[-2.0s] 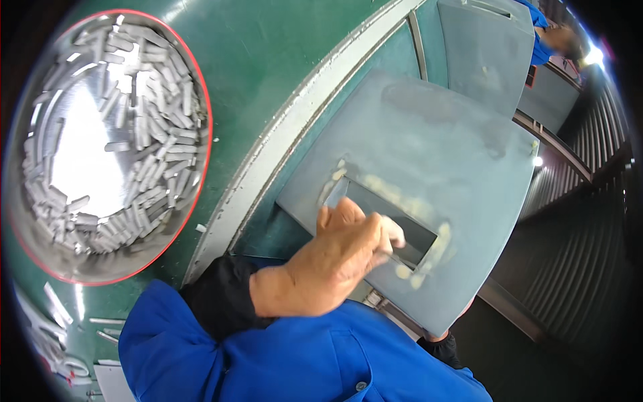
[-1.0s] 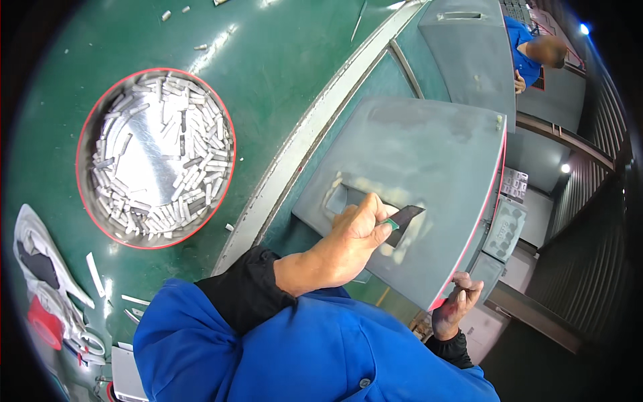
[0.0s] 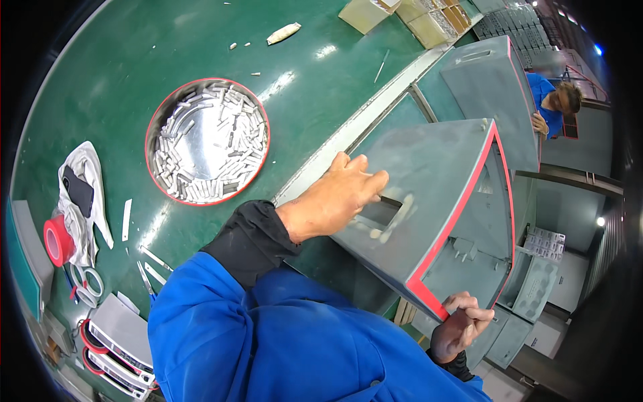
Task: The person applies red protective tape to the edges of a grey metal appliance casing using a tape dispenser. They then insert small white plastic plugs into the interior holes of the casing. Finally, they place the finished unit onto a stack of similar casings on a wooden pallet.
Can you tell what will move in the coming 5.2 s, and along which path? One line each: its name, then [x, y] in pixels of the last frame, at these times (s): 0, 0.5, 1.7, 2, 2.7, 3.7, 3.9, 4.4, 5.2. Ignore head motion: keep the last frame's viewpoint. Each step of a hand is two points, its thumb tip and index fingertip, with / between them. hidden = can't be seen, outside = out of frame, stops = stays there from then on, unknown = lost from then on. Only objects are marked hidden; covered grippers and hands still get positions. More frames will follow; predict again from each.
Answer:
grey metal casing with red-taped rim: [432, 211] [433, 214] [423, 233] [423, 233] [423, 233] [422, 243] [421, 240] [427, 232] [426, 252]
green utility knife: hidden hidden hidden [355, 305] hidden [419, 287] [420, 287] [425, 284] [410, 303]
left hand: [368, 197]/[368, 196] [356, 204]/[361, 205] [282, 257]/[271, 253] [344, 300]/[342, 299] [478, 311]/[480, 309] [469, 295]/[476, 295] [466, 293]/[473, 292] [465, 288]/[469, 283] [466, 298]/[472, 295]
right hand: [470, 325]/[470, 313] [473, 325]/[473, 312] [415, 345]/[413, 344] [369, 313]/[380, 305] [389, 313]/[389, 308] [417, 287]/[419, 288] [418, 285]/[421, 286] [422, 285]/[423, 284] [413, 306]/[419, 305]

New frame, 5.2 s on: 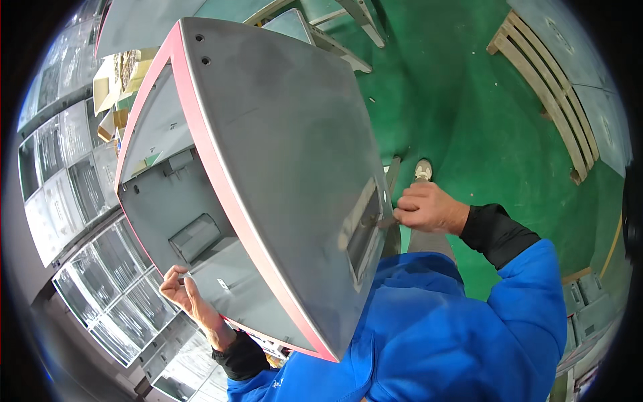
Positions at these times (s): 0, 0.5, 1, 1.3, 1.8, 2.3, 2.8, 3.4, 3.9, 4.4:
grey metal casing with red-taped rim: [251, 191] [225, 184] [225, 184] [225, 184] [225, 184] [225, 180] [216, 188] [235, 178] [251, 142] [206, 83]
green utility knife: [392, 217] hidden hidden hidden [240, 260] hidden hidden [226, 265] stops
left hand: [187, 278]/[178, 277] [195, 266]/[181, 262] [288, 275]/[268, 275] [291, 260]/[288, 254] [242, 261]/[240, 266] [146, 221]/[157, 205] [147, 224]/[159, 207] [223, 211]/[230, 203] [233, 206]/[237, 198] [238, 190]/[241, 183]
right hand: [404, 218]/[399, 216] [409, 220]/[406, 217] [445, 216]/[448, 225] [297, 260]/[307, 258] [341, 243]/[346, 239] [466, 174]/[463, 167] [477, 206]/[479, 191] [478, 248]/[481, 205] [511, 148]/[499, 111] outside

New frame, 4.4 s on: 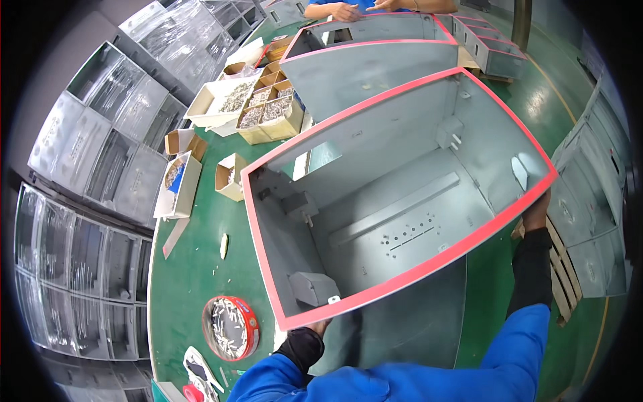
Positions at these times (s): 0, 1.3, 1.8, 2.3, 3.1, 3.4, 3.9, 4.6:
grey metal casing with red-taped rim: [387, 201] [380, 127] stops
left hand: [299, 308]/[303, 302] [317, 363]/[301, 368] [324, 346]/[336, 336] [337, 358]/[345, 347] [542, 236]/[536, 231] [614, 215]/[609, 213] unknown
right hand: [545, 176]/[534, 166] [459, 355]/[456, 355] [456, 337]/[457, 333] [479, 361]/[477, 358] [587, 355]/[586, 355] unknown

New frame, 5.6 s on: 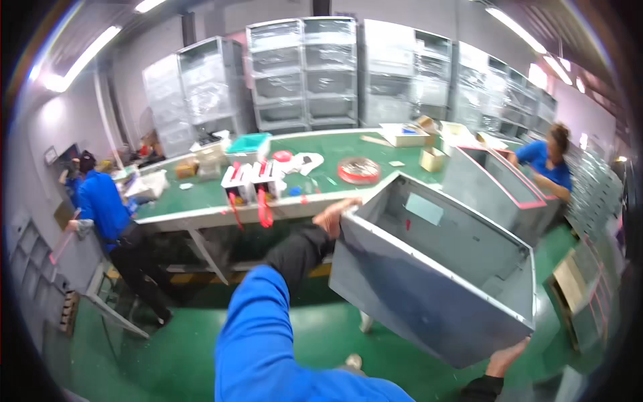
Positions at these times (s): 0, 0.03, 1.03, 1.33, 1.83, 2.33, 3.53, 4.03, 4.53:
plain grey metal casing: [437, 266] [431, 261] [414, 209] [406, 201] [398, 195] [380, 187] stops
left hand: [356, 198]/[360, 201] [350, 197]/[354, 201] [366, 152]/[366, 157] [371, 142]/[372, 149] [304, 240]/[304, 236] [265, 262]/[261, 261] [264, 290]/[257, 293] [262, 261]/[256, 261] [259, 236]/[254, 233]
right hand: [529, 333]/[522, 319] [524, 326]/[518, 313] [473, 298]/[474, 296] [454, 273]/[461, 277] [433, 224]/[446, 218] [379, 172]/[375, 160] [440, 163]/[447, 162] [507, 219]/[515, 222] [480, 299]/[481, 304]

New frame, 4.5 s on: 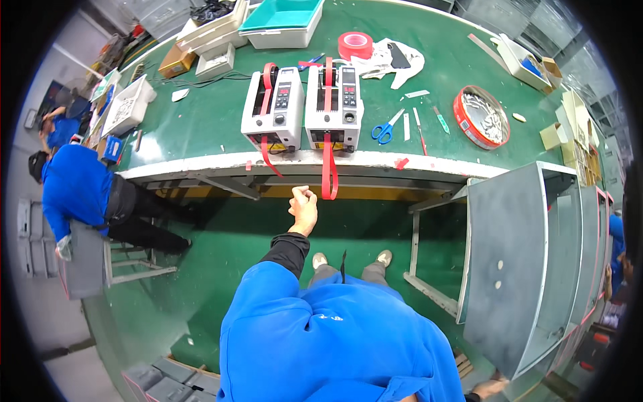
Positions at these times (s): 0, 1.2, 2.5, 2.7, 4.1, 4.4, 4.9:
strip of red tape: [330, 171] [342, 184] [264, 246] [283, 244] [598, 302] [585, 305] [566, 216]
strip of red tape: hidden hidden [339, 174] [332, 160] [332, 160] hidden hidden
left hand: [316, 195]/[307, 188] [322, 179]/[318, 174] [277, 263]/[276, 256] [282, 253]/[279, 247] [571, 215]/[579, 218] [582, 226]/[585, 218] [561, 202]/[567, 194]
right hand: [502, 381]/[502, 375] [357, 180]/[364, 175] [357, 188]/[360, 187] [364, 202]/[370, 195] unknown

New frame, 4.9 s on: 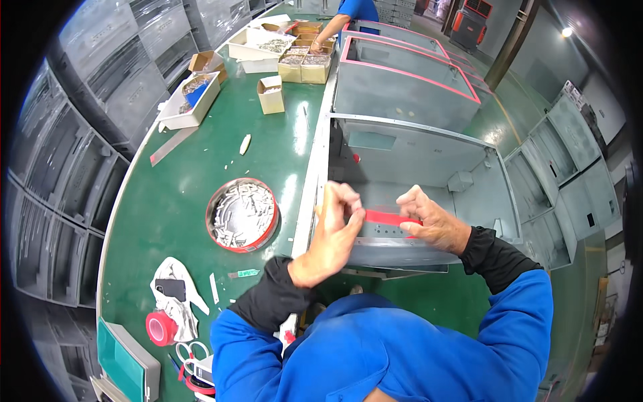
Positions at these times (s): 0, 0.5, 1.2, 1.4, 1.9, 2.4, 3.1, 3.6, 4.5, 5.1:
strip of red tape: [387, 218] [356, 234] [352, 241] [349, 242] [349, 243] [349, 243] [353, 244] [368, 242] [412, 246] [413, 246]
left hand: [363, 210]/[356, 198] [320, 230]/[329, 225] [319, 245]/[311, 236] [320, 244]/[311, 235] [320, 245]/[312, 232] [320, 244]/[312, 233] [328, 243]/[317, 227] [322, 242]/[313, 228] [304, 238]/[289, 229] [306, 237]/[291, 228]
right hand: [404, 226]/[406, 210] [383, 237]/[387, 236] [380, 246]/[386, 244] [379, 245]/[386, 244] [379, 246]/[382, 244] [378, 247]/[386, 245] [379, 247]/[382, 243] [400, 238]/[412, 236] [478, 239]/[486, 243] [475, 240]/[483, 244]

